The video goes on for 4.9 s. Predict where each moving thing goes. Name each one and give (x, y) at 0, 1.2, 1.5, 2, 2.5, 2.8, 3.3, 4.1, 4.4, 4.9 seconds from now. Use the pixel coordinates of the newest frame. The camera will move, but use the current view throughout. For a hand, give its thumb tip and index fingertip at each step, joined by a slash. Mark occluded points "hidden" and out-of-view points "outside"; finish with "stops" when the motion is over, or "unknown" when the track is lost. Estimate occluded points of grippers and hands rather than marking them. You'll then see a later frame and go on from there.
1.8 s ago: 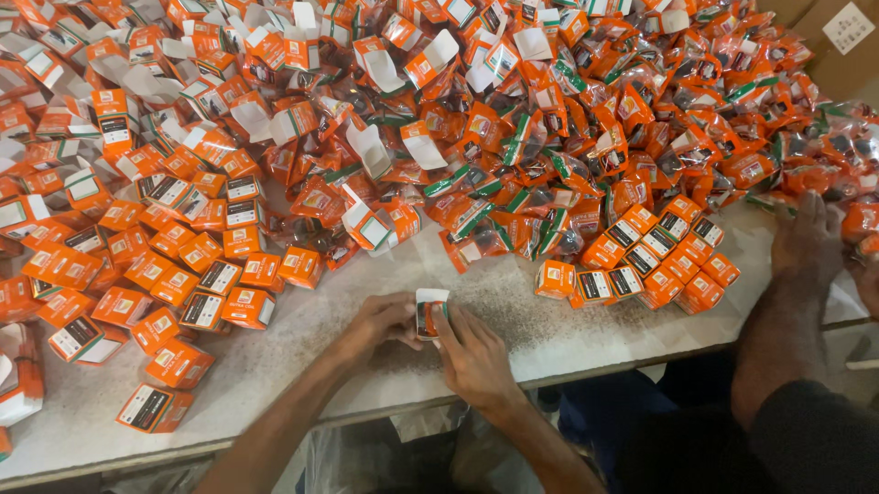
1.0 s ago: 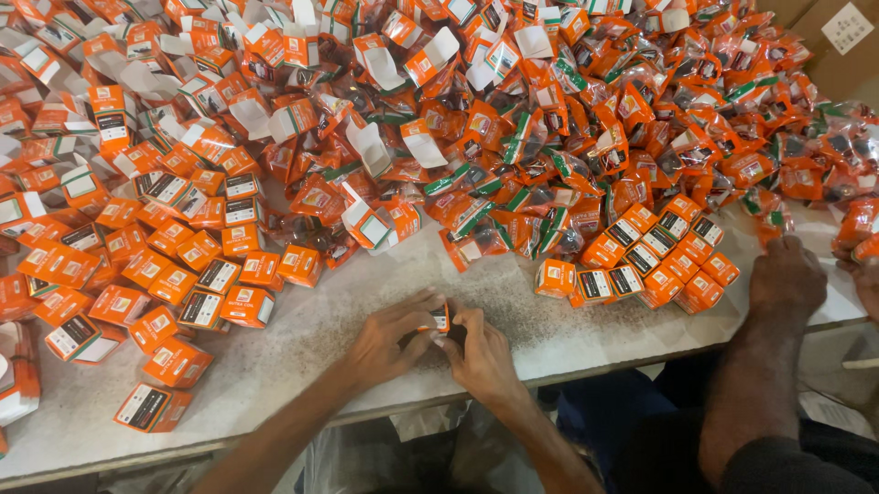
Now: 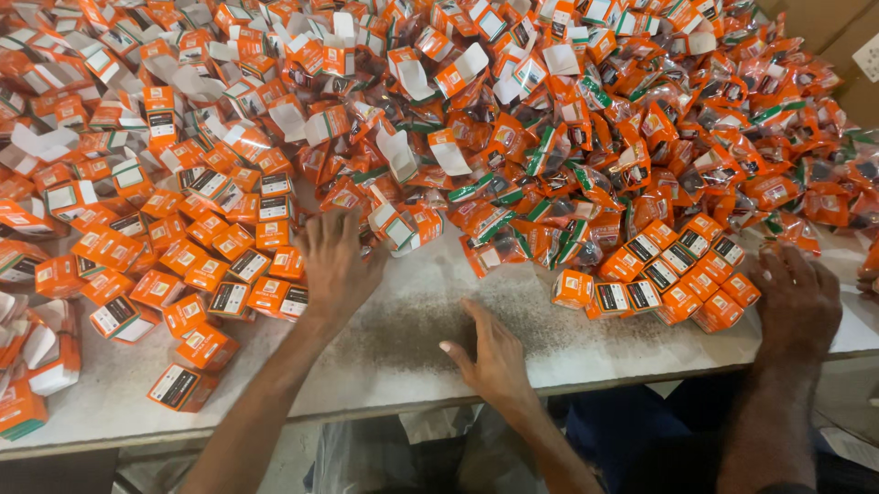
small orange carton: (391, 226) (451, 318) (450, 306) (443, 311) (440, 317) (438, 320) (438, 321) (438, 322) (441, 333) (449, 331)
small orange carton: (424, 224) (425, 263) (420, 255) stops
orange and green plastic packet: hidden (401, 254) (446, 344) (444, 330) (438, 330) (436, 325) hidden hidden hidden hidden
left hand: (379, 248)/(361, 222) (413, 274)/(401, 243) (430, 368)/(435, 353) (433, 335)/(437, 313) (434, 315)/(428, 305) (435, 322)/(433, 308) (440, 323)/(429, 311) (419, 306)/(429, 315) (427, 326)/(440, 305) (434, 354)/(442, 339)
right hand: (445, 346)/(473, 299) (446, 349)/(467, 310) (448, 356)/(455, 319) (441, 357)/(453, 315) (437, 354)/(455, 313) (439, 354)/(455, 312) (441, 357)/(462, 306) (447, 357)/(447, 323) (447, 356)/(451, 327) (446, 350)/(471, 328)

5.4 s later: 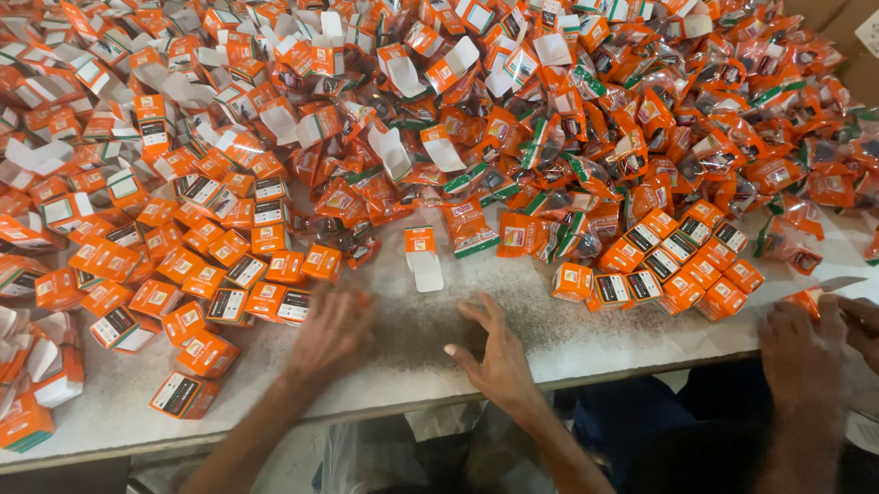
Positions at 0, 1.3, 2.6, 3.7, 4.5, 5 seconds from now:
small orange carton: (354, 302) (278, 271) stops
small orange carton: (422, 254) (461, 317) (452, 319) (461, 328) (325, 291) (321, 286)
small orange carton: (390, 152) (390, 152) (390, 152) (390, 152) (390, 152) (387, 134)
orange and green plastic packet: (468, 226) (463, 255) (449, 326) hidden hidden hidden
left hand: (374, 329)/(382, 295) (449, 267)/(469, 241) (448, 317)/(447, 314) (450, 341)/(460, 323) (334, 298)/(327, 268) (393, 180)/(394, 160)
right hand: (450, 351)/(482, 295) (450, 346)/(473, 308) (449, 349)/(472, 311) (452, 347)/(481, 326) (452, 347)/(487, 300) (456, 345)/(483, 302)

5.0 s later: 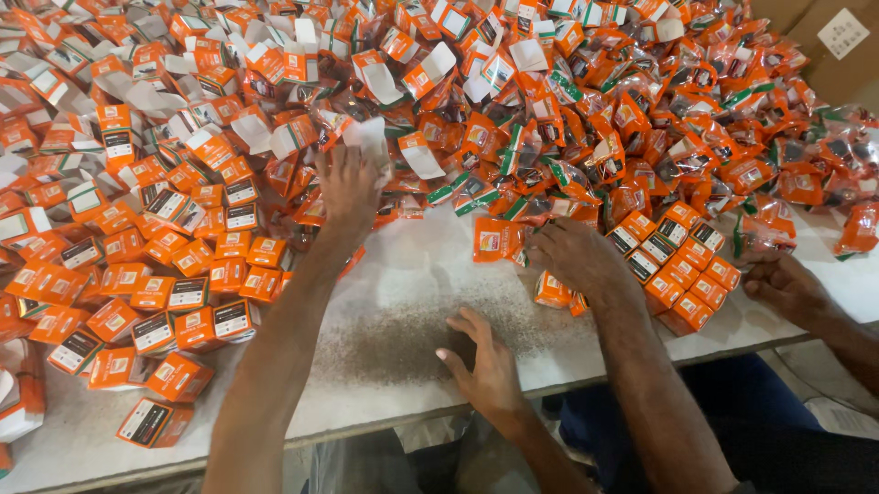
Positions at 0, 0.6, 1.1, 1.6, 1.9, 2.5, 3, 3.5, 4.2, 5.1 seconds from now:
small orange carton: (365, 141) (443, 320) (435, 328) (431, 309) (433, 325) (433, 323) (429, 326) (430, 328) (432, 336) (312, 279)
orange and green plastic packet: (339, 254) (339, 254) (375, 278) (426, 335) (435, 333) (435, 336) hidden hidden hidden hidden
left hand: (374, 186)/(375, 166) (409, 325)/(415, 302) (364, 300)/(375, 274) (423, 352)/(414, 331) (425, 350)/(433, 319) (423, 331)/(428, 312) (425, 324)/(433, 313) (430, 328)/(431, 316) (421, 360)/(432, 340) (341, 304)/(340, 284)
right hand: (442, 352)/(469, 307) (447, 352)/(468, 299) (441, 353)/(452, 310) (436, 358)/(443, 318) (437, 357)/(443, 319) (435, 358)/(442, 318) (434, 358)/(438, 319) (438, 359)/(433, 324) (438, 357)/(454, 331) (426, 362)/(457, 307)

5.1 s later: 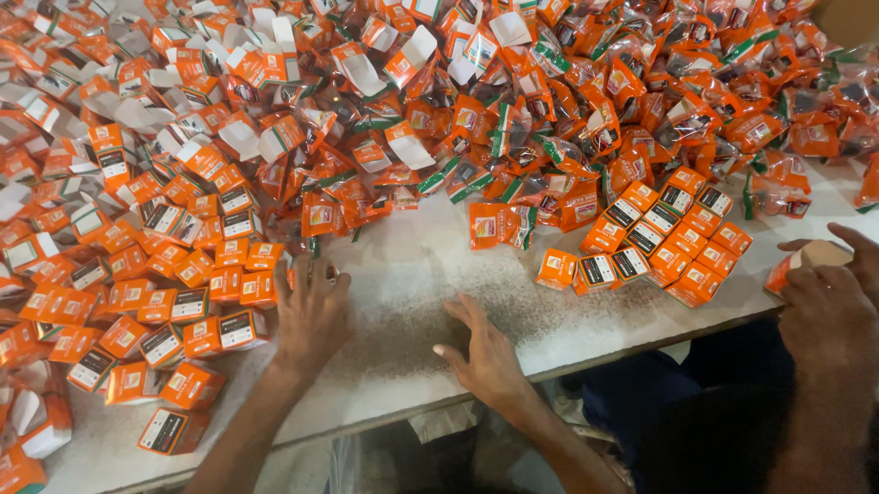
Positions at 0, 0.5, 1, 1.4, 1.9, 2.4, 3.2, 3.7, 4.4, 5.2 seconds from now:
small orange carton: (371, 154) (409, 236) (446, 318) (440, 324) (444, 311) (443, 316) (442, 319) (448, 325) (453, 324) (297, 294)
orange and green plastic packet: (499, 225) (499, 225) (499, 225) (474, 232) (444, 333) (447, 329) (442, 325) hidden hidden hidden
left hand: (350, 300)/(347, 281) (369, 163)/(368, 147) (471, 228)/(475, 218) (470, 247)/(477, 218) (437, 351)/(441, 333) (449, 331)/(450, 316) (435, 321)/(439, 315) (439, 324)/(447, 301) (437, 351)/(446, 337) (319, 201)/(293, 182)
right hand: (440, 351)/(465, 294) (437, 348)/(464, 291) (438, 346)/(459, 301) (437, 351)/(451, 305) (444, 351)/(452, 310) (444, 354)/(454, 311) (445, 348)/(452, 316) (448, 346)/(459, 316) (450, 341)/(478, 317) (449, 345)/(481, 295)

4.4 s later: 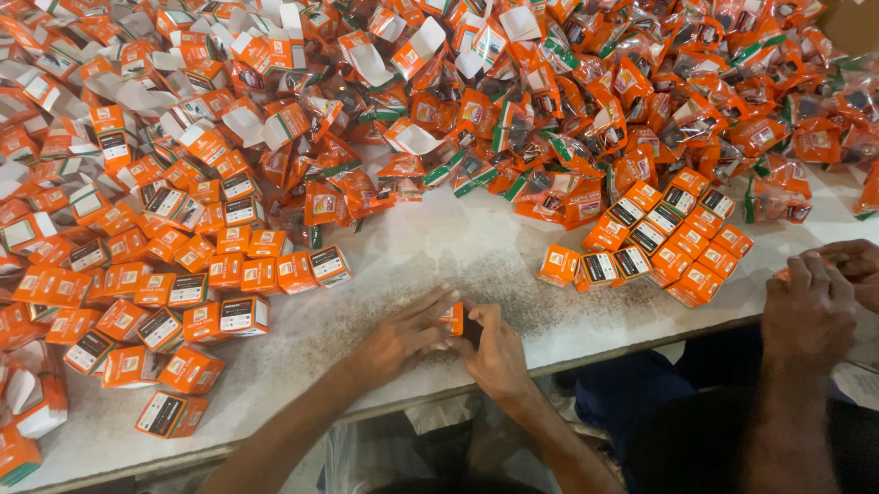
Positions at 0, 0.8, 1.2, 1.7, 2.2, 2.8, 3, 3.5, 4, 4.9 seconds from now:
small orange carton: (452, 318) (287, 280) stops
small orange carton: (284, 126) (284, 126) (297, 131) (449, 314) (442, 318) (439, 306) (441, 309) (440, 312) (439, 313) (450, 323)
orange and green plastic packet: (402, 189) (402, 189) (402, 189) (404, 191) (412, 251) (445, 324) (445, 319) (440, 318) (438, 320) hidden
left hand: (434, 345)/(443, 332) (320, 192)/(294, 172) (329, 157)/(329, 147) (396, 201)/(403, 180) (404, 265)/(406, 246) (434, 338)/(441, 315) (436, 334)/(440, 308) (442, 310)/(431, 293) (422, 312)/(437, 304) (443, 343)/(444, 330)
right hand: (447, 336)/(476, 313) (446, 340)/(479, 291) (453, 338)/(478, 290) (451, 338)/(469, 286) (447, 340)/(460, 299) (459, 343)/(456, 304) (451, 342)/(458, 302) (447, 340)/(462, 297) (455, 341)/(446, 311) (454, 339)/(473, 315)

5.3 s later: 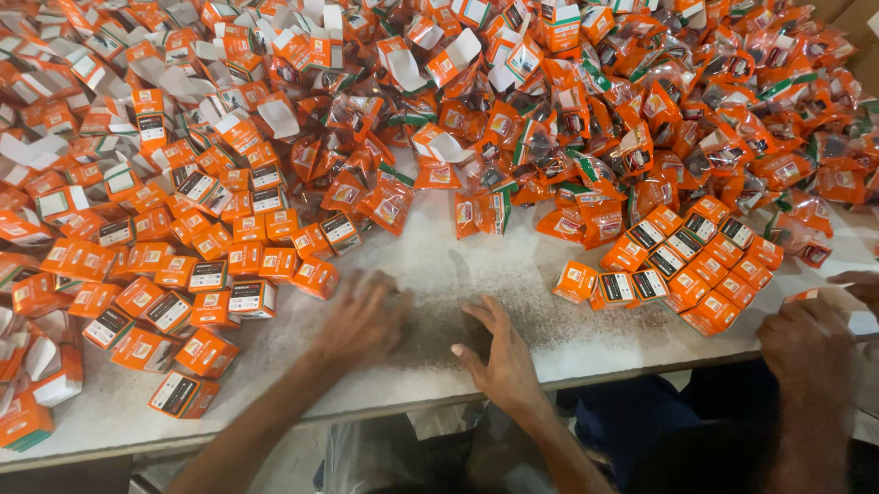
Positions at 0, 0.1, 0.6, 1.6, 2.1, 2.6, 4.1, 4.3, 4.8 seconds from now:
small orange carton: (360, 296) (330, 274) (329, 269) (325, 258) stops
small orange carton: (438, 143) (438, 143) (438, 143) (471, 312) (459, 322) (462, 320) (459, 327) (456, 330) (463, 326)
orange and green plastic packet: (481, 211) (481, 211) (481, 211) (477, 208) (450, 364) (464, 329) hidden hidden hidden
left hand: (396, 329)/(411, 293) (359, 303)/(361, 267) (406, 178)/(422, 153) (481, 236)/(483, 205) (440, 364)/(438, 336) (453, 342)/(461, 317) (447, 326)/(460, 307) (445, 346)/(461, 322) (453, 342)/(455, 327)
right hand: (454, 350)/(486, 300) (453, 350)/(486, 298) (451, 356)/(479, 302) (466, 341)/(489, 299) (463, 354)/(473, 318) (456, 355)/(470, 322) (458, 348)/(466, 318) (460, 348)/(476, 321) (458, 346)/(484, 327)

